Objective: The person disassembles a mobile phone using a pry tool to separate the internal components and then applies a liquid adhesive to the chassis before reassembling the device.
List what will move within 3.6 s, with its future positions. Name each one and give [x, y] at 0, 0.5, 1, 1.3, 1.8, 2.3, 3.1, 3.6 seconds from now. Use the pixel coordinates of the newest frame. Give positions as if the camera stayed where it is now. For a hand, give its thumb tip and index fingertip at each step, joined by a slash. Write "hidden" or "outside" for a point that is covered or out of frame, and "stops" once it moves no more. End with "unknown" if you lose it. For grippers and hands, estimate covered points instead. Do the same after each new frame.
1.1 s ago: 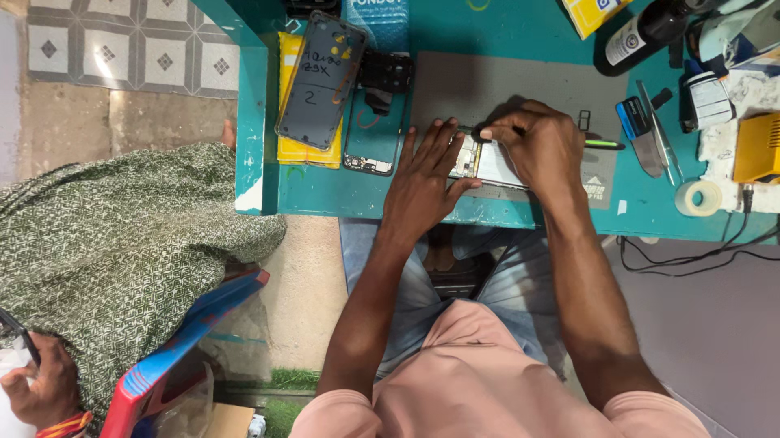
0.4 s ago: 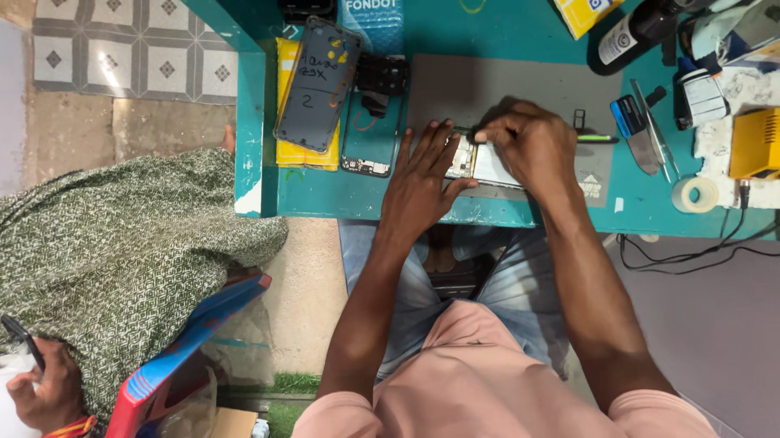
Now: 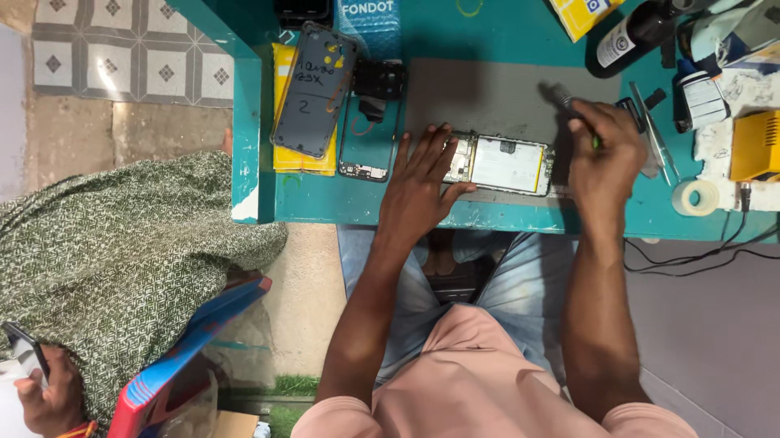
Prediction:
green and black brush: [581, 122] [607, 138] stops
dark bottle with white label: [629, 36] [636, 33] [539, 73] [525, 79] [517, 85] [515, 87] [517, 87] [542, 79]
right hand: [576, 125]/[580, 104] [610, 55]/[710, 2] [526, 107]/[524, 77] [510, 107]/[496, 99] [499, 117]/[487, 112] [498, 118]/[484, 113] [497, 119]/[483, 114] [532, 110]/[526, 79]

